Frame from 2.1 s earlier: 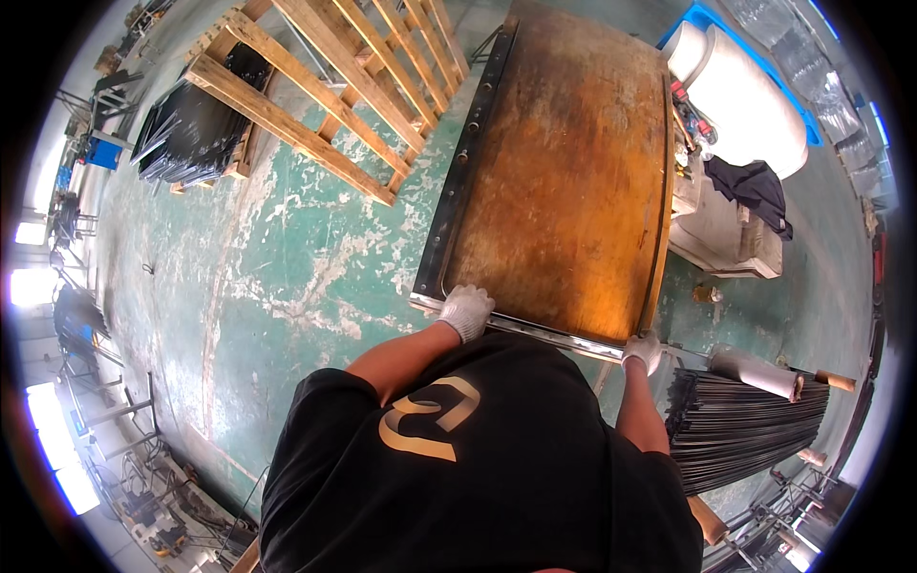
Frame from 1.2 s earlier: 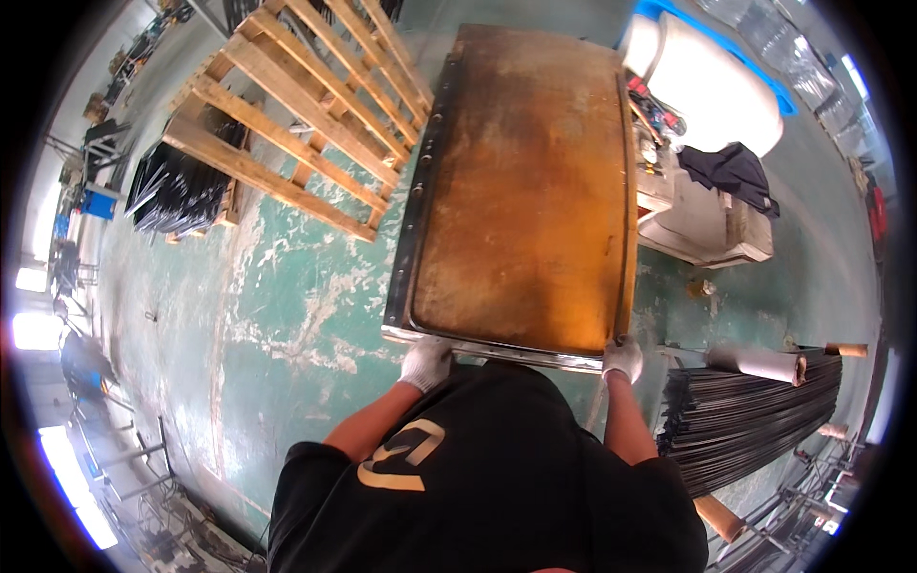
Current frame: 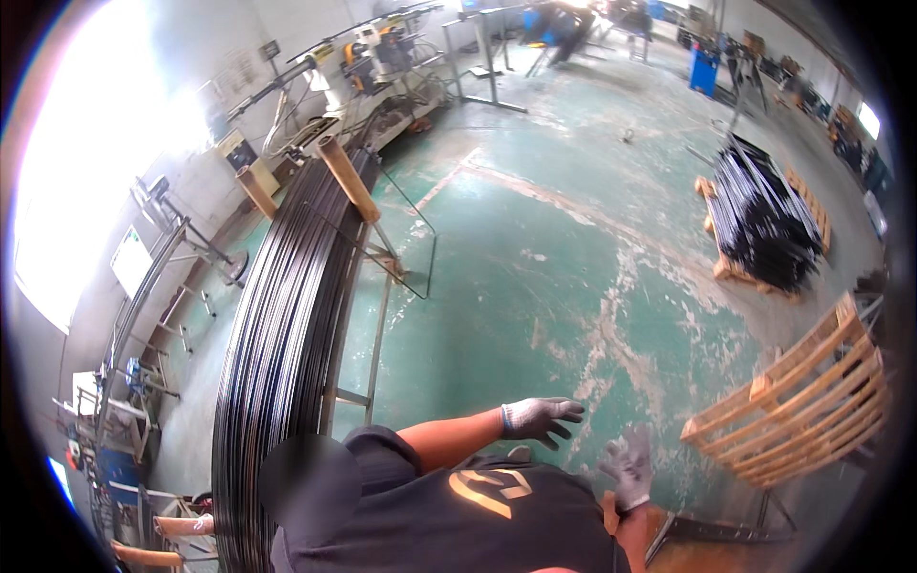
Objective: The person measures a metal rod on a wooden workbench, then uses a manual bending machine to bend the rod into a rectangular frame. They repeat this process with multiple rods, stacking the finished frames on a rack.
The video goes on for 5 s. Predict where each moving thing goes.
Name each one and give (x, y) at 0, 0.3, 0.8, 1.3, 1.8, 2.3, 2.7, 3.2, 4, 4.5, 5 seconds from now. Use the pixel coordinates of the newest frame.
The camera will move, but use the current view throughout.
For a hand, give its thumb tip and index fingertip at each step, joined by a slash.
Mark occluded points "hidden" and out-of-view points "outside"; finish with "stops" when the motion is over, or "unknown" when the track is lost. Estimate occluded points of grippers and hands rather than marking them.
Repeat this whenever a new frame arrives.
green tape measure: hidden hidden hidden hidden hidden hidden hidden hidden (379, 22) (395, 23) (437, 63)
left hand: (572, 407)/(582, 412) (563, 345)/(584, 351) (491, 203)/(506, 197) (468, 147)/(477, 137) (456, 120)/(460, 118) (442, 80)/(445, 85) (413, 76)/(412, 78) (405, 83)/(407, 86) (415, 92)/(417, 98) (406, 52)/(400, 55) (439, 62)/(429, 63)
right hand: (617, 458)/(632, 433) (534, 377)/(550, 335) (472, 226)/(464, 197) (447, 130)/(450, 126) (441, 127)/(441, 129) (432, 98)/(435, 87) (445, 62)/(447, 61) (407, 20)/(406, 18) (378, 24)/(375, 24) (398, 18)/(387, 25) (437, 61)/(436, 66)

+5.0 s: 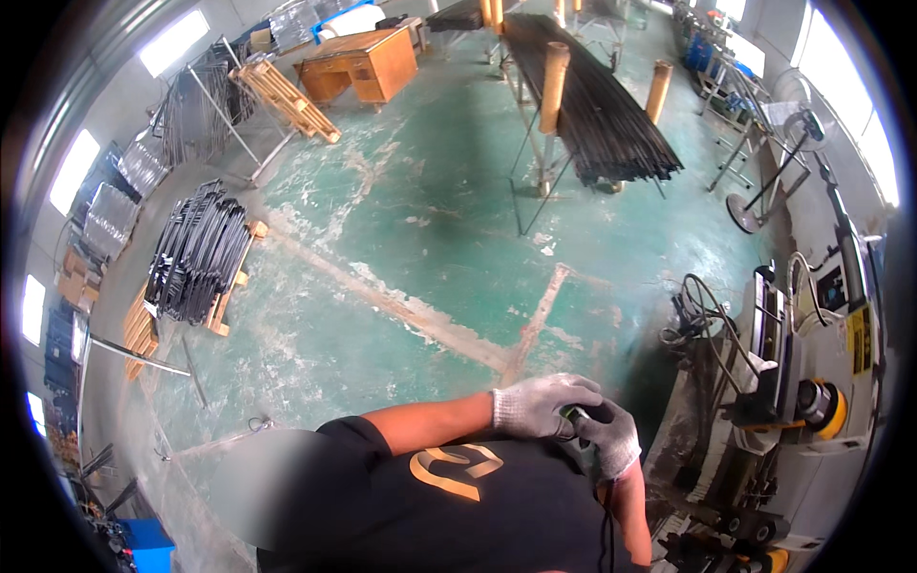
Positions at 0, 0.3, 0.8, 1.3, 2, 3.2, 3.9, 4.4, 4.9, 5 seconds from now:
green tape measure: (576, 417) (524, 342) (438, 214) (395, 154) (363, 100) (311, 87) (300, 77) (276, 92) (269, 96) (269, 97)
left hand: (570, 430)/(598, 401) (527, 344)/(539, 322) (446, 217)/(436, 202) (400, 154)/(398, 144) (364, 94)/(366, 103) (312, 82)/(313, 88) (302, 73)/(302, 78) (278, 90)/(278, 94) (272, 94)/(270, 97) (271, 95)/(270, 98)
right hand: (576, 427)/(575, 408) (532, 329)/(526, 330) (436, 202)/(443, 210) (392, 150)/(401, 154) (364, 95)/(371, 98) (362, 34)/(365, 35) (317, 48)/(316, 51) (344, 46)/(351, 44) (363, 51)/(373, 43) (363, 53)/(373, 45)

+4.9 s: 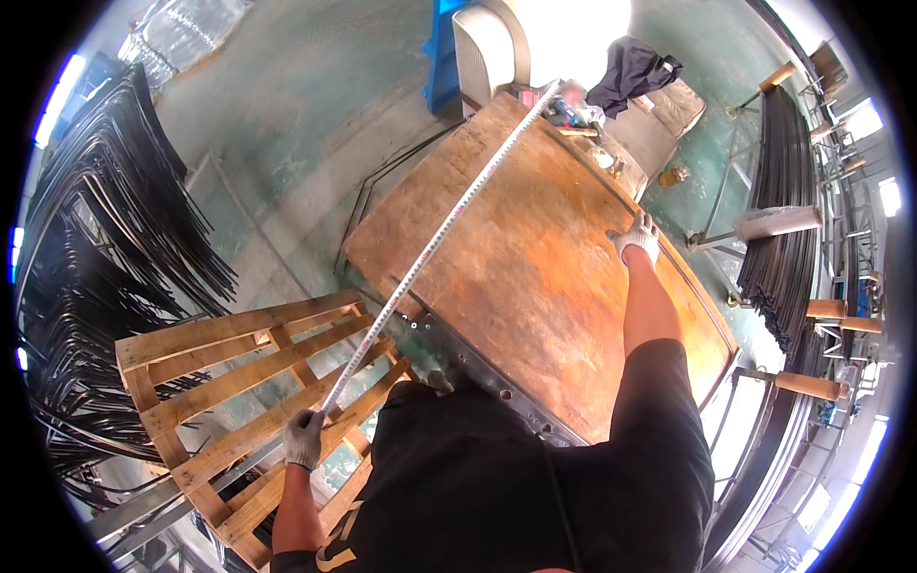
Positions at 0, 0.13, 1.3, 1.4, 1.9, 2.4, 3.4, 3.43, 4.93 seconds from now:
green tape measure: (314, 421) (311, 417) (308, 401) (307, 400) (310, 403) (316, 405) (321, 400) (320, 400) (363, 267)
left hand: (319, 413)/(319, 422) (316, 409)/(314, 417) (313, 395)/(311, 400) (313, 395)/(311, 400) (317, 397)/(314, 402) (324, 395)/(321, 401) (329, 394)/(326, 399) (329, 393)/(326, 399) (374, 243)/(371, 252)

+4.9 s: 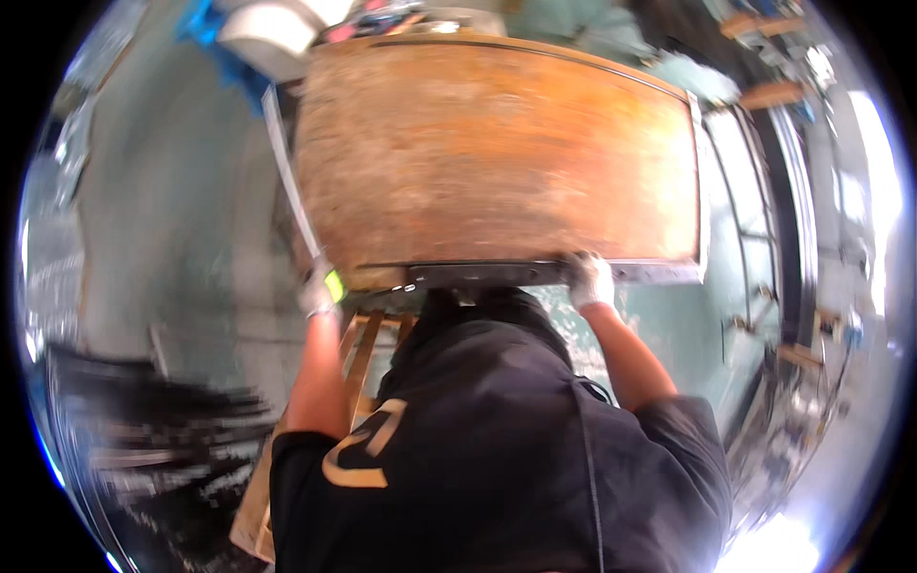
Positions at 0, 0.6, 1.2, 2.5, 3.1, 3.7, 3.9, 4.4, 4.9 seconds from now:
black U-shaped bent rod frame: (696, 183) (696, 183) (700, 183) (740, 164) (697, 338) (744, 371) (753, 379) (757, 378) (752, 358)
left hand: (321, 258)/(326, 267) (331, 240)/(324, 253) (327, 250)/(318, 245) (424, 226)/(428, 217) (592, 198)/(598, 194) (727, 191)/(723, 183) (785, 224)/(781, 218) (813, 279)/(810, 281) (787, 305)/(782, 303)
right hand: (568, 272)/(566, 259) (558, 270)/(562, 263) (551, 265)/(557, 261) (761, 207)/(763, 201) (801, 353)/(794, 348) (792, 394)/(784, 392) (790, 398)/(784, 401) (779, 417)/(774, 416) (766, 404)/(760, 408)

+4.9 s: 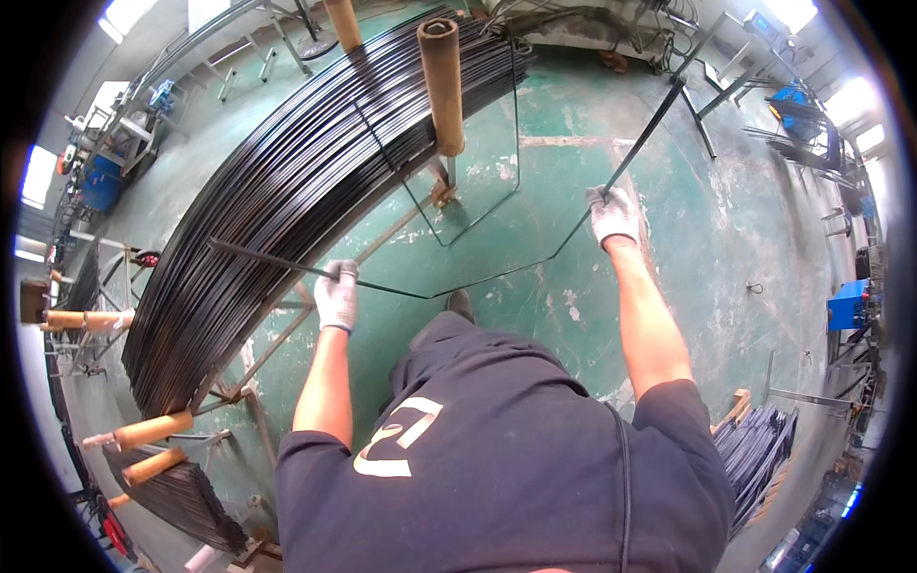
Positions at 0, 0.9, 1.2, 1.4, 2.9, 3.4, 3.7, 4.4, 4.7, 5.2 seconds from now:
black U-shaped bent rod frame: (490, 278) (482, 221) (486, 222) (481, 220) (483, 217) (486, 220) (486, 220) (486, 220) (486, 220) hidden
left hand: (349, 261)/(352, 271) (379, 229)/(380, 237) (385, 222)/(386, 232) (388, 228)/(389, 237) (372, 214)/(372, 223) (402, 235)/(399, 243) (442, 254)/(439, 259) (438, 249)/(430, 251) (491, 203)/(484, 207) (569, 152)/(562, 153)
right hand: (589, 192)/(596, 197) (542, 125)/(545, 133) (543, 123)/(548, 131) (541, 122)/(544, 131) (535, 118)/(539, 114) (583, 190)/(588, 187) (596, 232)/(601, 235) (600, 226)/(600, 232) (631, 218)/(630, 225) (661, 257)/(657, 267)

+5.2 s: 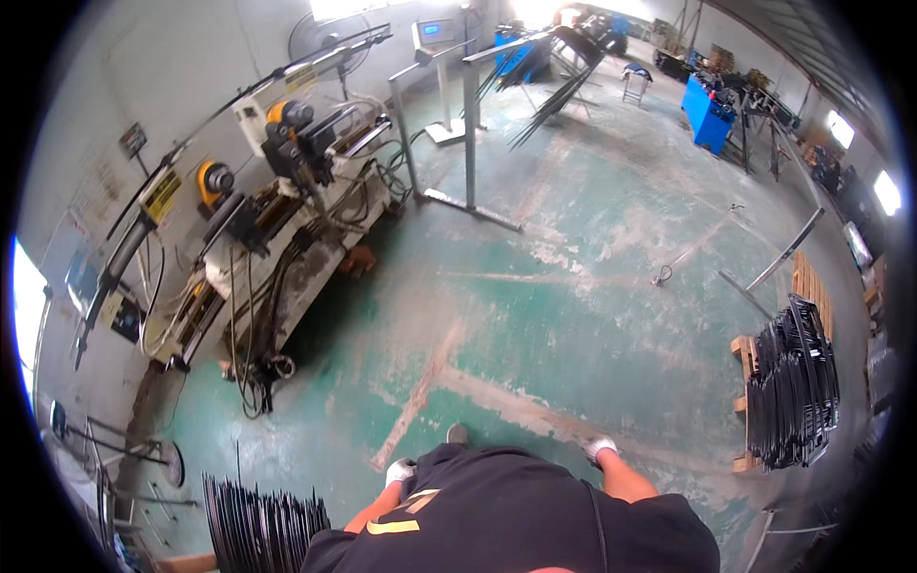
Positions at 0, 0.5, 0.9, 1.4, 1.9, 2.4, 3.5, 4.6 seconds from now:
light grey bent rod frame: hidden hidden hidden hidden (537, 35) (537, 35) (550, 40) (560, 41)
left hand: (418, 466)/(415, 465) (432, 365)/(429, 368) (511, 266)/(507, 268) (530, 115)/(530, 111) (483, 68)/(480, 69) (494, 63)/(489, 62) (476, 65)/(473, 70) (479, 61)/(476, 66)
right hand: (579, 440)/(584, 442) (581, 420)/(583, 424) (600, 302)/(602, 307) (627, 254)/(627, 259) (637, 240)/(635, 246) (606, 99)/(607, 101) (562, 49)/(561, 57) (518, 58)/(510, 53)

